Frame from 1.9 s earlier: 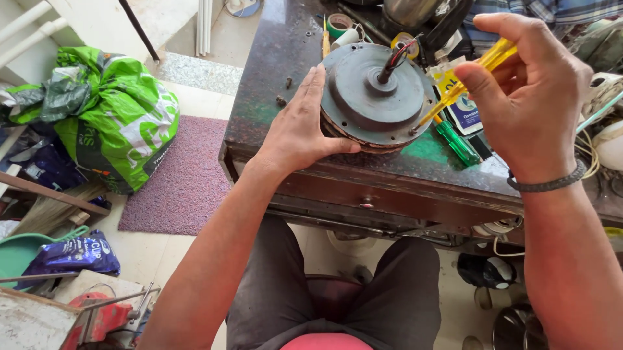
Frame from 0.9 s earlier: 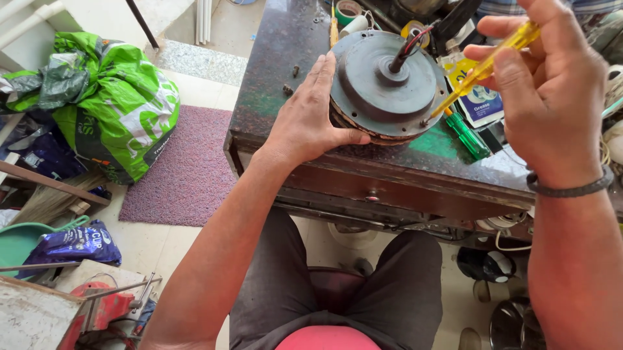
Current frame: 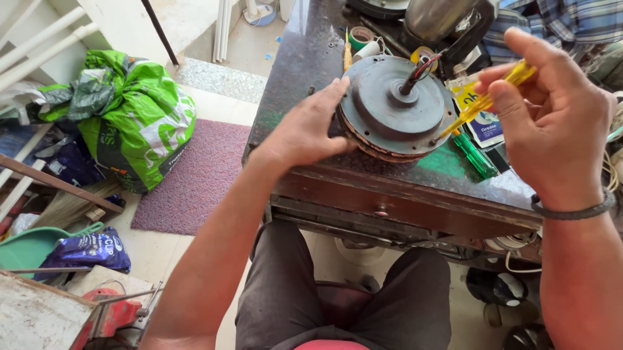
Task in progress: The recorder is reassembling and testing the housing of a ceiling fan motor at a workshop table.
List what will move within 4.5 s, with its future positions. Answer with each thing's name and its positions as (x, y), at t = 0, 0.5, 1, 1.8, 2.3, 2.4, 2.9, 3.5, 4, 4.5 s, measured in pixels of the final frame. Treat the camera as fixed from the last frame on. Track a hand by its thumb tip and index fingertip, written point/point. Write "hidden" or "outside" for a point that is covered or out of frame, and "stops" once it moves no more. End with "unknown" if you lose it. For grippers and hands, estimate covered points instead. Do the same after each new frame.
yellow screwdriver: (484, 101) (496, 105) (495, 107) (507, 105) (553, 150) (514, 153) (431, 212) (457, 184) (451, 182) (456, 179)
small metal screw: (332, 44) hidden hidden hidden hidden hidden (397, 192) (413, 159) (410, 156) (415, 161)
left hand: (350, 144)/(339, 74) (335, 45)/(339, 37) (334, 45)/(330, 39) (309, 80)/(314, 73) (325, 66)/(326, 60) (356, 95)/(360, 86) (390, 192)/(393, 185) (400, 161)/(401, 153) (396, 159)/(397, 149) (405, 164)/(410, 151)
right hand: (497, 79)/(513, 33) (501, 89)/(519, 48) (493, 91)/(519, 56) (520, 85)/(545, 51) (581, 119)/(587, 105) (480, 135)/(484, 119) (399, 199)/(400, 189) (416, 168)/(420, 155) (413, 163)/(419, 153) (418, 164)/(423, 156)

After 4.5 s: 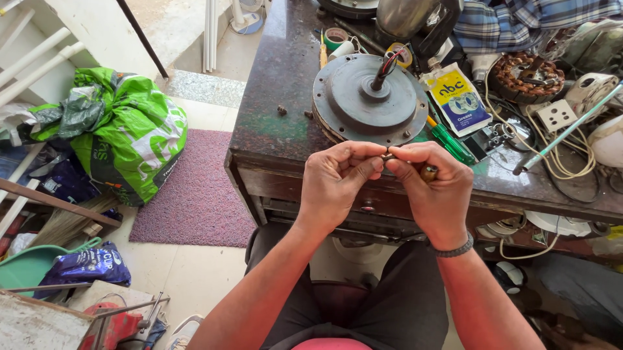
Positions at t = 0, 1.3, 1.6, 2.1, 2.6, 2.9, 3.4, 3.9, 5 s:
yellow screwdriver: (428, 172) (420, 173) (435, 154) (429, 153) (428, 152) (429, 153) (424, 152) (412, 148) (413, 147)
small metal screw: (386, 157) (383, 161) (401, 137) (398, 145) (394, 144) (394, 145) (392, 147) hidden hidden
small metal washer: (383, 157) hidden hidden hidden (311, 69) stops
left hand: (379, 162)/(382, 149) (375, 166)/(377, 155) (337, 124)/(337, 117) (302, 75)/(307, 73) (311, 95)/(311, 83) (341, 149)/(317, 111) (346, 155)/(318, 111) stops
right hand: (391, 160)/(395, 152) (385, 160)/(389, 157) (406, 140)/(406, 128) (406, 150)/(401, 137) (402, 148)/(398, 136) (403, 150)/(398, 137) (398, 149)/(395, 139) (388, 151)/(402, 141) (387, 153)/(396, 143)

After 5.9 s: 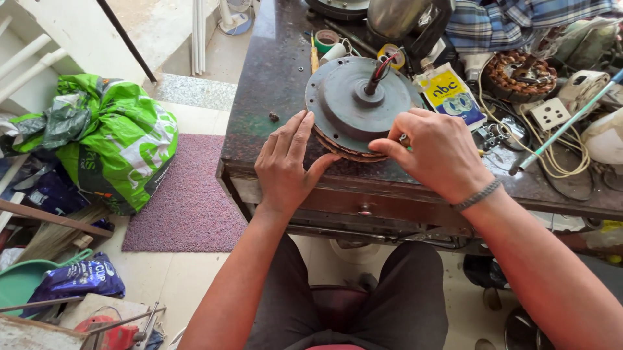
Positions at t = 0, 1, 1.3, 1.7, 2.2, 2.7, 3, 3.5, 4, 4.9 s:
yellow screwdriver: (405, 141) (436, 99) (435, 102) (435, 102) (429, 101) (424, 100) (424, 100) (424, 98) (424, 105) (429, 106)
right hand: (374, 149)/(399, 142) (443, 89)/(473, 64) (434, 88)/(470, 69) (435, 87)/(469, 71) (445, 87)/(454, 25) (431, 70)/(437, 38) (417, 80)/(435, 46) (422, 80)/(435, 31) (412, 94)/(439, 54) (429, 82)/(445, 36)

